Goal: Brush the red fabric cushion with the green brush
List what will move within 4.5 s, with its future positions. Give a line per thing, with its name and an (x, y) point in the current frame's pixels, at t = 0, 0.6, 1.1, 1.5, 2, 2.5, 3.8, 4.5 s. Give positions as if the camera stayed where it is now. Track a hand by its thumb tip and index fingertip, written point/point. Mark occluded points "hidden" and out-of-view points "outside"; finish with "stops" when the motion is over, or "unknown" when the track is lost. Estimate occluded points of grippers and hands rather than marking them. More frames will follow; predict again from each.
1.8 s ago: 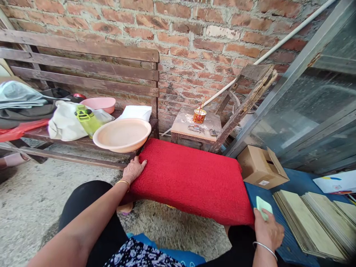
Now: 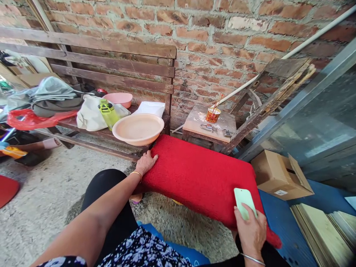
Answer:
light green scrub brush: (245, 203) (250, 204) (239, 198) (228, 194) (212, 185) (215, 186) (230, 188) (229, 187)
right hand: (236, 207)/(242, 204) (240, 206)/(247, 204) (232, 203)/(237, 199) (222, 200)/(226, 196) (205, 193)/(210, 188) (207, 190)/(213, 187) (222, 191)/(227, 190) (223, 191)/(226, 189)

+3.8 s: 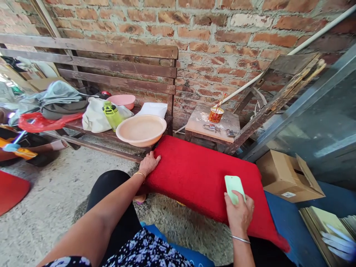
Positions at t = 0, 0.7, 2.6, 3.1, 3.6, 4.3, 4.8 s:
light green scrub brush: (235, 189) (234, 189) hidden (180, 165) hidden hidden (168, 167)
left hand: (160, 155)/(153, 153) (160, 155)/(153, 153) (160, 156)/(154, 153) (161, 156)/(156, 154) (160, 157)/(159, 154) (160, 161)/(159, 158) (155, 160)/(157, 158)

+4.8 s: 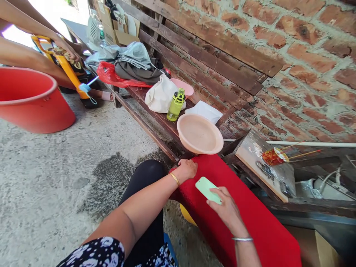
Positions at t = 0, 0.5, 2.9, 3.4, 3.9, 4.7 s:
light green scrub brush: (209, 191) (239, 221) (234, 209) (223, 204) (224, 184) (240, 180)
left hand: (194, 170)/(194, 167) (191, 165)/(192, 168) (189, 163)/(188, 161) (190, 164)/(190, 163) (190, 167)/(189, 165) (189, 170)/(189, 165)
right hand: (211, 200)/(209, 192) (232, 224)/(232, 217) (228, 208)/(228, 204) (222, 213)/(221, 205) (223, 191)/(223, 186) (238, 185)/(238, 183)

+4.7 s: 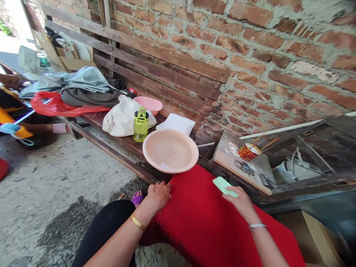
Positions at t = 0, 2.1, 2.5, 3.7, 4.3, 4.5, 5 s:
light green scrub brush: (225, 187) hidden (207, 181) (229, 194) (232, 207) (282, 245) (290, 259)

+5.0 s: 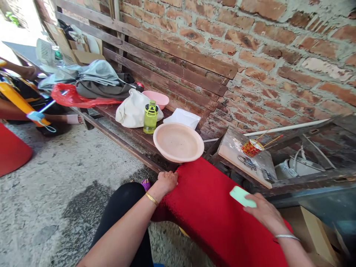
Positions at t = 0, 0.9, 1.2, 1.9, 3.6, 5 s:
light green scrub brush: (283, 244) (296, 266) (277, 252) outside outside outside
left hand: (177, 183)/(176, 178) (183, 179)/(178, 170) (182, 179)/(177, 169) (181, 178)/(176, 168) stops

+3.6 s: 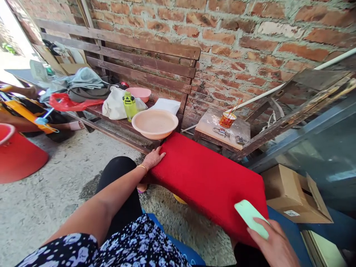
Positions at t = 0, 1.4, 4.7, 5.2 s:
light green scrub brush: (252, 219) (304, 264) (166, 160) (169, 152)
left hand: (165, 152)/(160, 147) (165, 153)/(160, 147) (157, 154)/(159, 153) (147, 152)/(151, 153)
right hand: (252, 228)/(251, 222) outside/(303, 266) (165, 165)/(166, 162) (167, 155)/(171, 154)

